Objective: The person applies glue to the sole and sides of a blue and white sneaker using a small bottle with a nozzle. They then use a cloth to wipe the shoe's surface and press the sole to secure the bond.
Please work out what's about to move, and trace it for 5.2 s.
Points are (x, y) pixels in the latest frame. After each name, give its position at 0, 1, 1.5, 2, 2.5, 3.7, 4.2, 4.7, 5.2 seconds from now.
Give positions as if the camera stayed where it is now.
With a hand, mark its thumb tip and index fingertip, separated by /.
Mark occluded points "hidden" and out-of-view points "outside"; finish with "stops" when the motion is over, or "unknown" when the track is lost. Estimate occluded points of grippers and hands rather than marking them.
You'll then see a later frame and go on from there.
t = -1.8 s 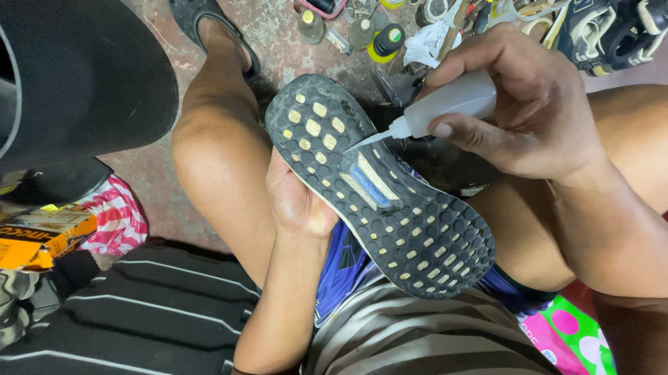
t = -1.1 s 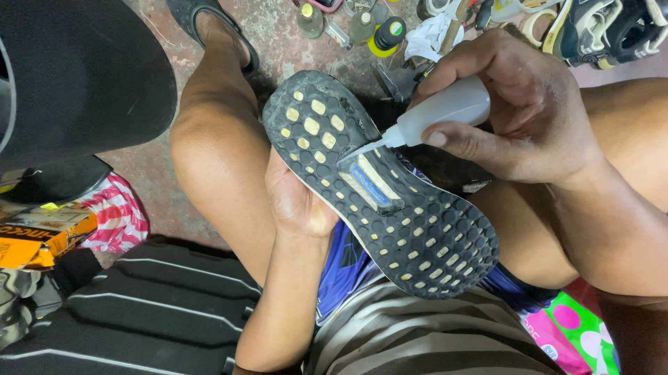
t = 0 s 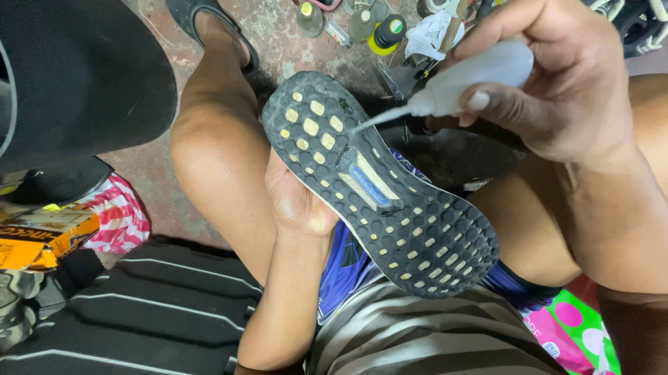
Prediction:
blue and white sneaker: (376, 187) (379, 196) (380, 201) (381, 199) (381, 197) (274, 146) (269, 146) (271, 142) (271, 141)
small glue bottle with nozzle: (472, 81) (385, 109) (386, 119) (384, 123) (405, 120) (434, 151) (429, 151) stops
left hand: (286, 125)/(316, 107) (316, 122)/(357, 114) (317, 125)/(355, 118) (318, 125)/(350, 118) (314, 127)/(349, 115) (152, 106)/(200, 88) (157, 100)/(211, 98) (155, 102)/(205, 89) (158, 108)/(208, 95)
right hand: (464, 97)/(475, 50) (372, 162)/(362, 86) (372, 170)/(367, 99) (367, 175)/(365, 106) (386, 160)/(377, 111) (428, 175)/(419, 143) (420, 176)/(411, 144) stops

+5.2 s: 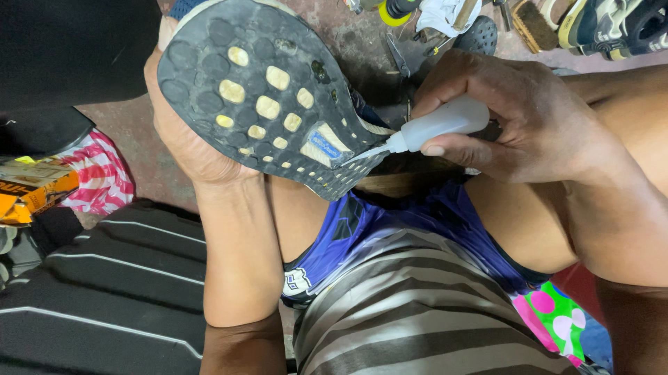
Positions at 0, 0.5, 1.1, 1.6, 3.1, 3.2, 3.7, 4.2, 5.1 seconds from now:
blue and white sneaker: (278, 104) (281, 104) (264, 100) (192, 117) (159, 79) (157, 91) (185, 104) (250, 101) outside
small glue bottle with nozzle: (443, 124) (443, 123) (472, 80) (347, 83) (320, 7) outside outside (378, 17) (364, 94)
left hand: (161, 55)/(215, 46) (163, 50)/(212, 34) (141, 59)/(187, 40) (30, 154)/(62, 90) (195, 136)/(168, 101) (183, 133)/(161, 97) (202, 136)/(186, 99) (279, 133)/(253, 100) outside
right hand: (429, 155)/(426, 111) (431, 154)/(426, 111) (477, 96)/(481, 58) (313, 119)/(319, 68) (310, 22)/outside (317, 13)/outside outside (359, 44)/outside (364, 94)/(366, 81)

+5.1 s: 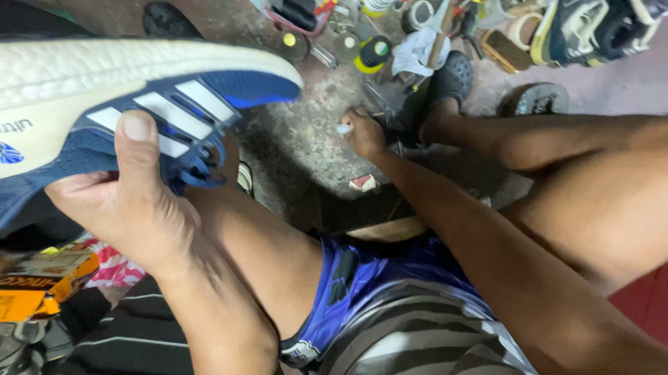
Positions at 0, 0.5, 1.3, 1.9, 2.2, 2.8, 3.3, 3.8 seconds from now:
blue and white sneaker: (136, 102) (159, 85) (179, 118) (354, 179) (373, 174) (387, 186) (387, 190) (366, 187)
folded red and beige abrasive cloth: (362, 183) (362, 183) (346, 182) (542, 246) (534, 231) (498, 227) (513, 246) (503, 254)
left hand: (129, 115)/(99, 107) (152, 110)/(96, 90) (198, 153)/(168, 113) (344, 193)/(344, 134) (386, 187)/(383, 149) (399, 220)/(396, 193) (403, 217)/(402, 197) (382, 217)/(379, 188)
right hand: (343, 132)/(342, 120) (351, 153)/(355, 142) (347, 188)/(346, 182) (533, 248)/(518, 225) (538, 220)/(518, 205) (476, 230)/(471, 217) (479, 239)/(483, 224) (483, 254)/(486, 236)

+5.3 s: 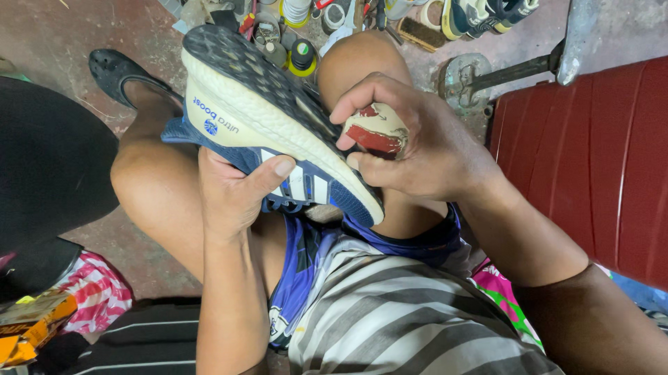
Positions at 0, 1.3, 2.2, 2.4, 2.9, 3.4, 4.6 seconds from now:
blue and white sneaker: (277, 130) (127, 118) (132, 150) (157, 165) (161, 176) (162, 178) (168, 178)
small glue bottle with nozzle: hidden (293, 134) (316, 38) (326, 89) (316, 130) (311, 134) (333, 134)
folded red and beige abrasive cloth: (376, 131) hidden (247, 161) hidden hidden hidden hidden
left hand: (287, 160)/(275, 129) (86, 144)/(64, 117) (160, 167)/(114, 146) (179, 181)/(143, 162) (186, 188)/(150, 171) (192, 191)/(158, 173) (189, 192)/(157, 171)
right hand: (359, 158)/(341, 120) (290, 135)/(287, 119) (310, 55)/(307, 15) (322, 109)/(339, 63) (313, 143)/(316, 105) (307, 146)/(306, 109) (327, 145)/(333, 107)

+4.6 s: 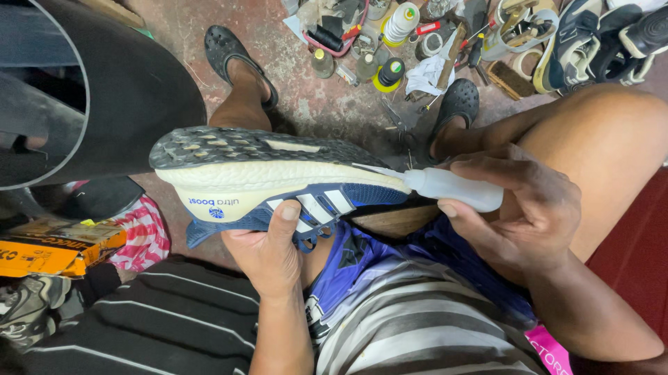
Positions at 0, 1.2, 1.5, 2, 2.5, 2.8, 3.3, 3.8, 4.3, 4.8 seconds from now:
blue and white sneaker: (273, 182) (274, 179) (313, 192) (332, 203) (333, 200) (330, 199) (311, 186) (308, 188) (312, 191) (303, 180)
small glue bottle with nozzle: (453, 189) (466, 188) (416, 169) (402, 190) (399, 187) (405, 179) (414, 182) (417, 185) (416, 188) (412, 152)
left hand: (292, 203)/(263, 170) (284, 206)/(255, 170) (301, 221)/(254, 155) (324, 221)/(302, 172) (337, 223)/(329, 190) (323, 216)/(312, 179) (319, 210)/(260, 155) (322, 215)/(253, 162) (317, 215)/(255, 158) (328, 199)/(318, 180)
right hand: (440, 196)/(466, 164) (456, 200)/(483, 168) (405, 192)/(407, 152) (381, 219)/(380, 185) (384, 212)/(383, 181) (394, 197)/(390, 170) (398, 207)/(397, 169) (402, 208)/(397, 169) (395, 218)/(395, 171) (404, 160)/(397, 134)

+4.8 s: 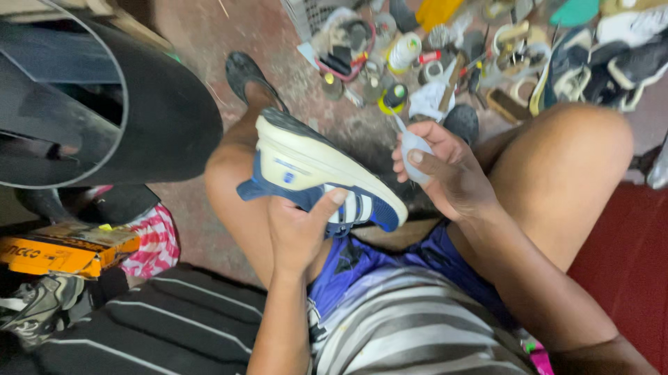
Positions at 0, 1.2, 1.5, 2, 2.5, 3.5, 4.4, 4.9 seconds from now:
blue and white sneaker: (318, 175) (333, 179) (330, 172) (325, 164) (302, 151) (304, 106) (307, 102) (315, 99)
small glue bottle with nozzle: (415, 155) (408, 147) (417, 143) (424, 137) (383, 110) (366, 110) hidden hidden
left hand: (340, 192)/(332, 176) (350, 200)/(368, 182) (346, 203)/(367, 183) (343, 194)/(357, 179) (277, 138)/(289, 172) (299, 115)/(303, 124) (306, 111)/(309, 129) (313, 104)/(320, 124)
right hand: (408, 161)/(403, 140) (385, 158)/(395, 126) (395, 154)/(406, 122) (421, 130)/(416, 102) (383, 112)/(380, 91) (364, 114)/(370, 105) unknown

